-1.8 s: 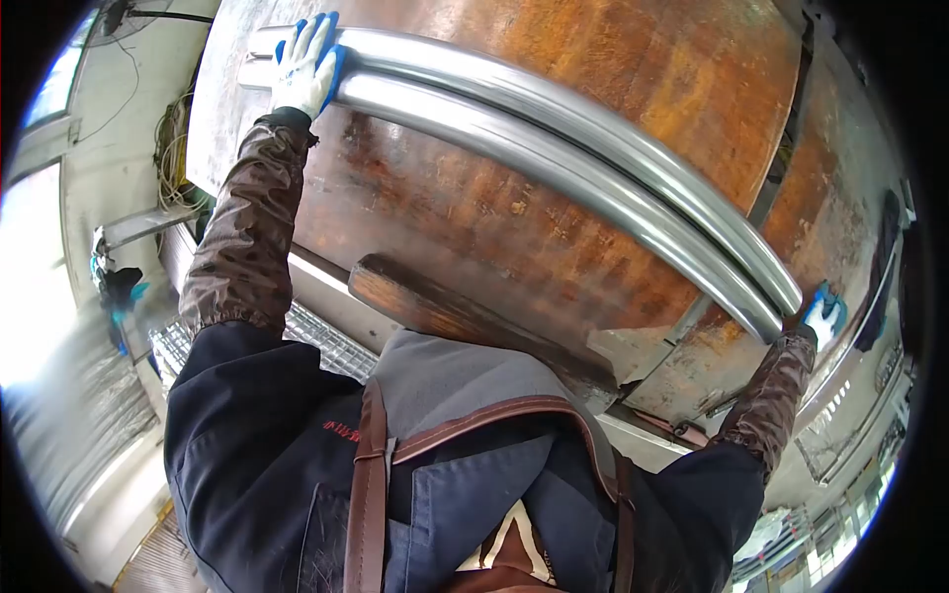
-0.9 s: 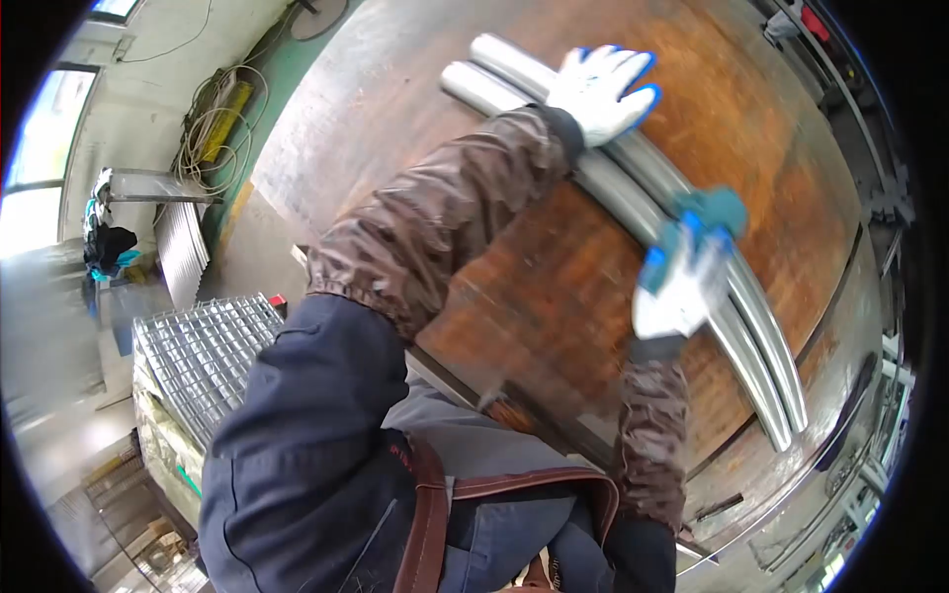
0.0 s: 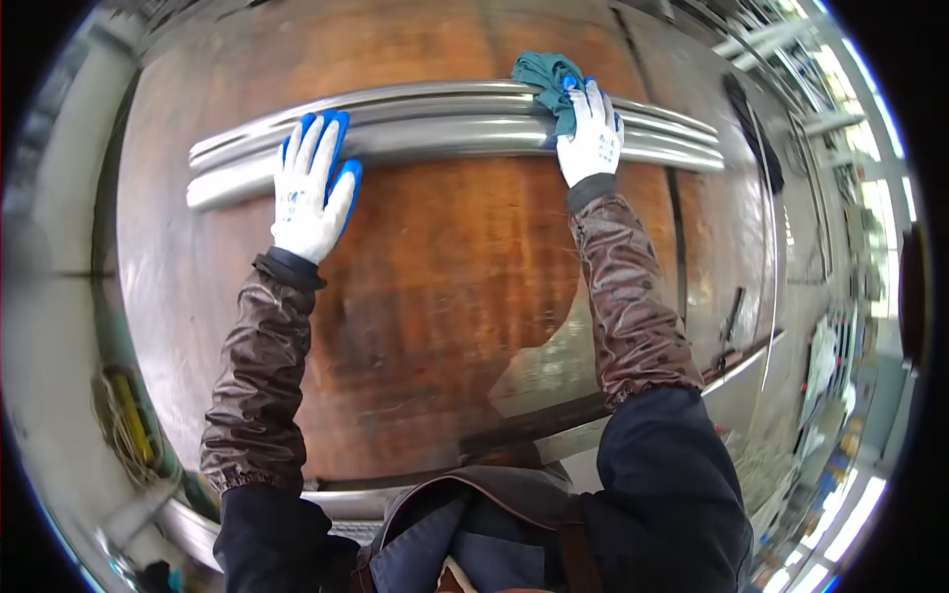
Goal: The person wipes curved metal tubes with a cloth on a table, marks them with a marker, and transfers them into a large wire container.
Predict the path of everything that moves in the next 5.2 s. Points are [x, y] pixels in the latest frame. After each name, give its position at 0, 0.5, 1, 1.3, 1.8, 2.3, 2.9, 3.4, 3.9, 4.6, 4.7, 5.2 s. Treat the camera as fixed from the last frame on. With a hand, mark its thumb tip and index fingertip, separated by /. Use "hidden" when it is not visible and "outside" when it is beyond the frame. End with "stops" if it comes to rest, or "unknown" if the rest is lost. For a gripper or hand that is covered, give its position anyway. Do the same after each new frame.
pair of shiny metal tubes: [445, 122] [558, 114] [569, 127] [538, 215] [614, 448] [664, 558] outside outside [711, 575] [724, 524] stops
teal cloth: [549, 82] [718, 138] [743, 181] stops
left hand: [349, 166]/[340, 115] [395, 105]/[391, 68] [397, 119]/[393, 79] [357, 229]/[325, 209] [621, 275]/[620, 257] [732, 508]/[742, 501] [720, 570]/[723, 571] [699, 586]/[695, 589] [703, 546]/[696, 550] [663, 523]/[662, 530] [665, 521]/[659, 526] [676, 515]/[674, 520]
right hand: [559, 116]/[567, 86] [723, 173]/[729, 152] [698, 136]/[694, 139] [710, 253]/[704, 246] [705, 482]/[697, 475] outside/[647, 592] outside outside outside [691, 551]/[691, 547] [682, 542]/[679, 537] [700, 554]/[698, 549]

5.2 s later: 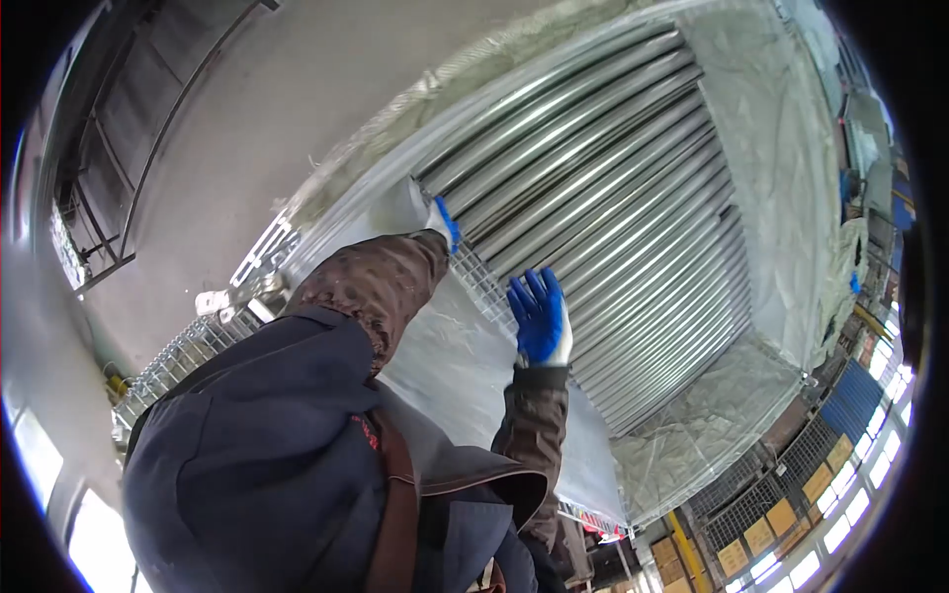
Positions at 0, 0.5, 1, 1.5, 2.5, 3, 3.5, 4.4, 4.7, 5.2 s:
shiny metal tube: hidden [26, 209] [26, 209] [26, 209] [43, 206] [37, 200] [46, 192] [45, 205] [39, 207] [37, 199]
pair of shiny metal tubes: hidden hidden hidden hidden hidden hidden hidden [45, 193] [24, 212] [24, 202]
left hand: [428, 191]/[449, 208] [508, 432]/[562, 422] [88, 341]/[92, 313] [44, 300]/[48, 279] [31, 290]/[30, 297] [24, 270]/[24, 270] [17, 266]/[19, 265] [26, 293]/[28, 292] [25, 288]/[28, 285] [20, 278]/[22, 275]
right hand: [550, 288]/[541, 270] [474, 467]/[478, 436] [109, 362]/[110, 333] [44, 300]/[51, 294] [29, 223]/[25, 220] unknown

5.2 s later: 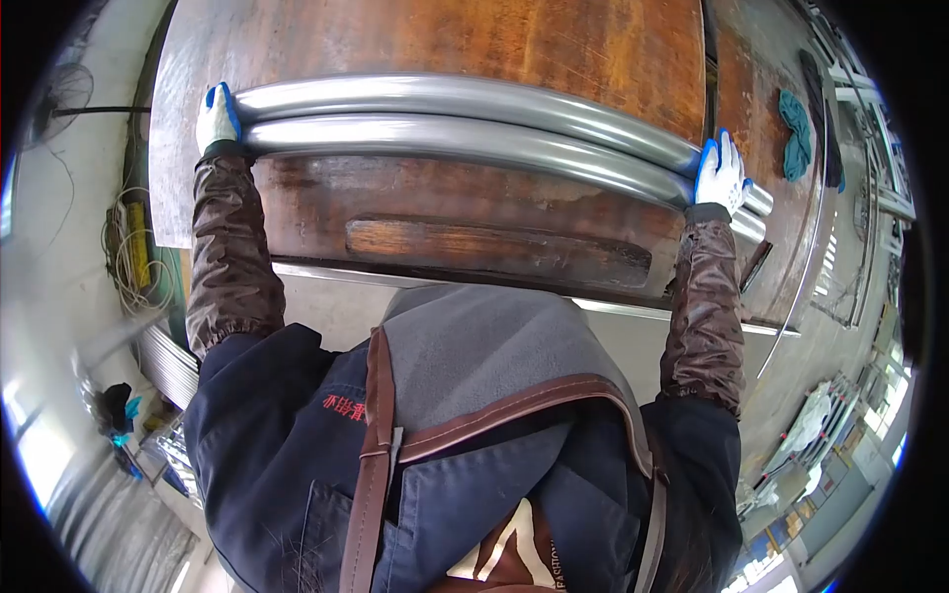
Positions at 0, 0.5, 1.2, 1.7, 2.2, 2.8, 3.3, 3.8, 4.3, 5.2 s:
teal cloth: [795, 136] [795, 136] [795, 136] [795, 136] [795, 136] [787, 110] [841, 223] [593, 53] outside [764, 92]
shiny metal tube: [504, 145] [597, 152] [598, 129] [577, 100] [571, 126] [614, 135] [580, 167] [540, 221] stops
pair of shiny metal tubes: [507, 102] [593, 109] [569, 85] [586, 62] [593, 82] [581, 102] [568, 107] [531, 41] outside outside
left hand: [214, 89]/[218, 82] [308, 75]/[305, 52] [394, 63]/[380, 24] [404, 28]/outside [392, 63]/[381, 26] [387, 57]/[369, 21] [373, 70]/[358, 31] [411, 6]/outside [240, 21]/[224, 5] outside
right hand: [706, 145]/[721, 131] [719, 140]/[737, 129] [764, 239]/[778, 236] [754, 160]/[772, 148] [751, 187]/[769, 174] [784, 130]/[795, 116] [832, 203]/[842, 181] [582, 75]/[595, 29] outside [776, 95]/[780, 87]

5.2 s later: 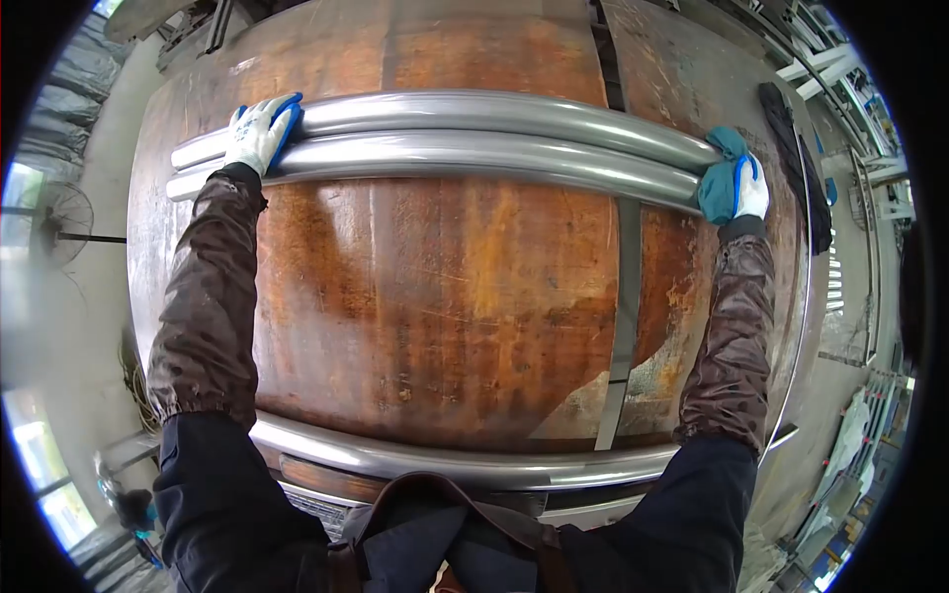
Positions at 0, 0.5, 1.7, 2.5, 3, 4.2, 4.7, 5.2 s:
teal cloth: [721, 178] [699, 298] [736, 265] [760, 296] stops
pair of shiny metal tubes: [460, 133] [440, 270] [454, 240] [442, 302] [470, 374] outside outside outside
left hand: [291, 115]/[291, 98] [280, 240]/[279, 218] [327, 270]/[302, 230] [371, 403]/[375, 372] [504, 484]/[527, 467] outside outside [412, 565]/[448, 557]
right hand: [737, 175]/[741, 159] [706, 292]/[717, 269] [752, 272]/[756, 248] [710, 358]/[700, 344] [732, 486]/[726, 465] unknown

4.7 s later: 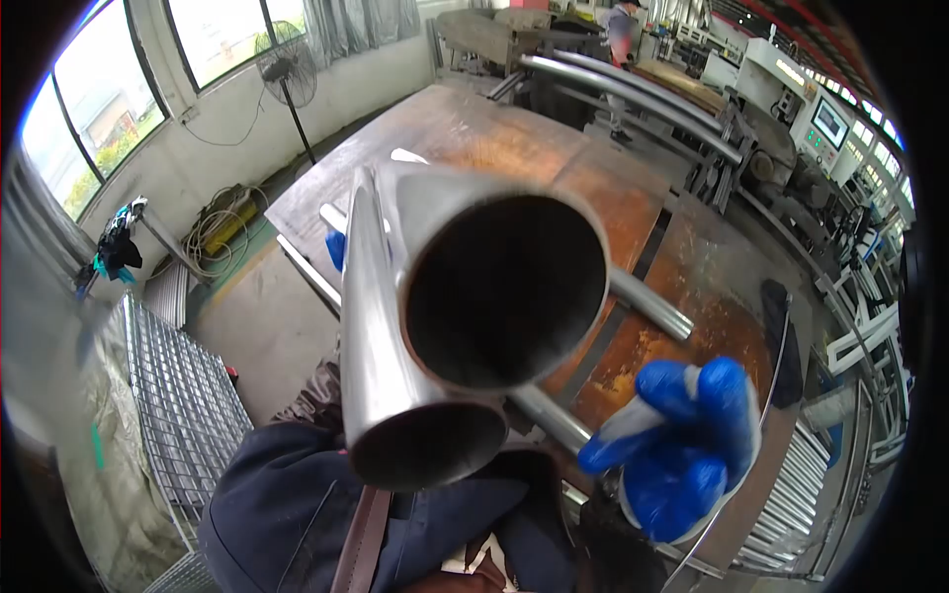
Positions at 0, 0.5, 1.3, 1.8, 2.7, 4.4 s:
pair of shiny metal tubes: [423, 267] [510, 296] [408, 282] [374, 293] outside hidden
left hand: [329, 262]/[384, 231] [439, 288]/[477, 279] [359, 241]/[391, 241] [373, 230]/[392, 236] outside unknown
right hand: [719, 453]/[717, 345] [659, 457]/[643, 408] [582, 461]/[588, 461] [442, 551]/[447, 543] outside unknown

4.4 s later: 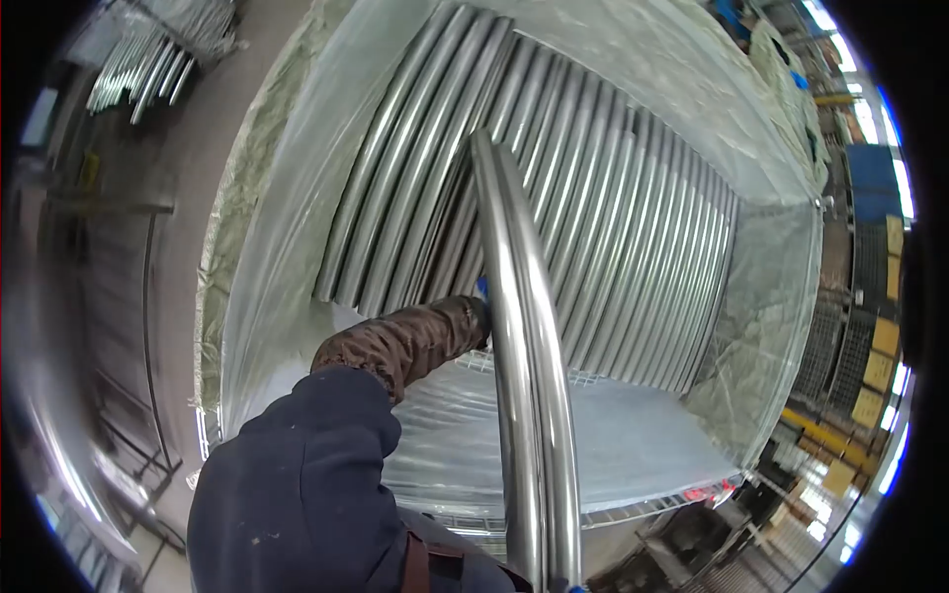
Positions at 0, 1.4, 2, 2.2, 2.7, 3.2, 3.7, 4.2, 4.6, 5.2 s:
left hand: [524, 276]/[538, 277] [459, 360]/[480, 369] [221, 542]/[215, 518] [168, 541]/[165, 521] [107, 497]/[105, 484] [105, 518]/[104, 511] [89, 511]/[94, 512] stops
right hand: [545, 590]/[553, 582] [485, 482]/[475, 436] [238, 587]/[224, 564] [157, 554]/[155, 541] [98, 493]/[103, 485] [54, 446]/[56, 439] [29, 400]/[30, 388] [46, 432]/[39, 426] [60, 455]/[54, 449] [33, 368]/[24, 358]

